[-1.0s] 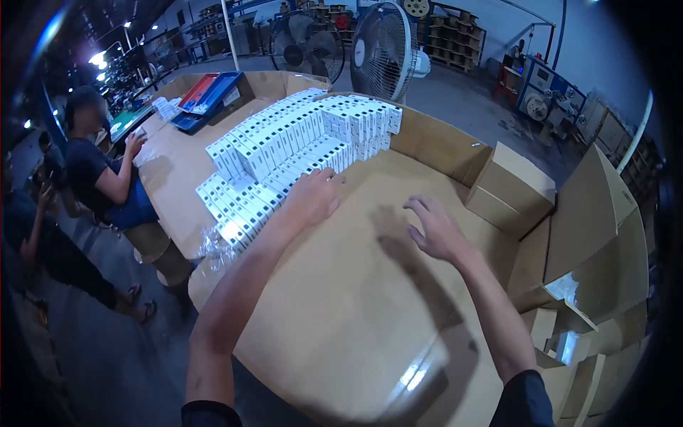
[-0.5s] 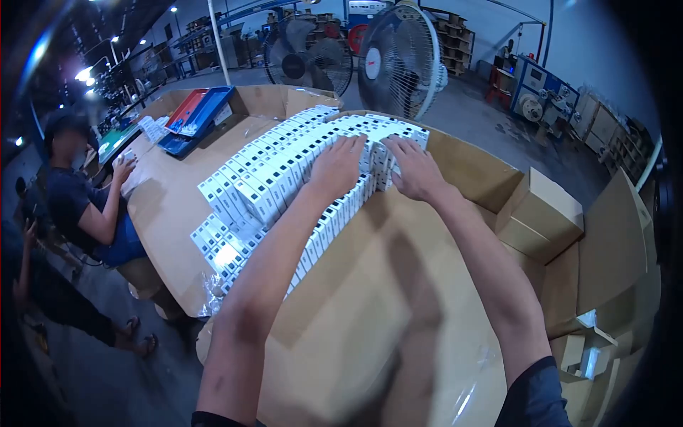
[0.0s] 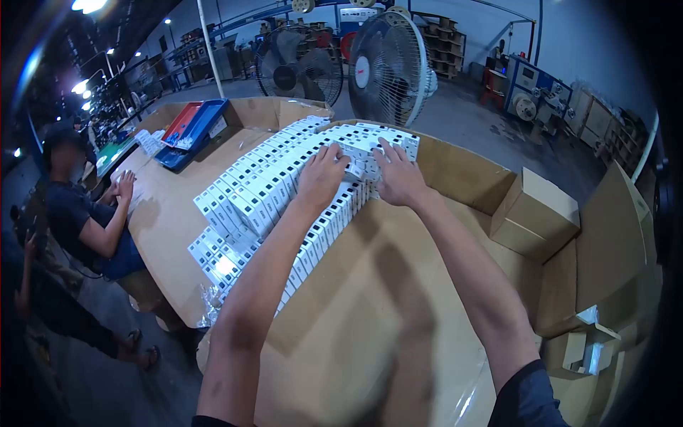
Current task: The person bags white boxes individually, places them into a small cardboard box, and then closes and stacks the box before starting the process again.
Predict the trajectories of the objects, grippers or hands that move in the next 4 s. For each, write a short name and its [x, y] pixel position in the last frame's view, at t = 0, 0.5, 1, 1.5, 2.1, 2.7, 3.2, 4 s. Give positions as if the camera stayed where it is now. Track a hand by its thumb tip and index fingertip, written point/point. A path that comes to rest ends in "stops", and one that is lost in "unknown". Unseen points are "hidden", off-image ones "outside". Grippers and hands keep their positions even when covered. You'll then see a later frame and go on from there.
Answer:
small white product box: [355, 162] [489, 276] [632, 317] [635, 281] [632, 285] [591, 392] [574, 413] [565, 422]
clear plastic bag: hidden hidden hidden [579, 304] [624, 295] [573, 406] outside outside
left hand: [340, 171]/[347, 163] [465, 308]/[482, 298] [616, 334]/[621, 323] [577, 304]/[575, 295] [632, 273]/[631, 269] [571, 399]/[566, 394] outside outside
right hand: [384, 184]/[377, 146] [516, 321]/[529, 267] [625, 330]/[624, 328] [632, 290]/[628, 281] [627, 293]/[623, 293] [586, 401]/[574, 407] outside/[561, 420] outside

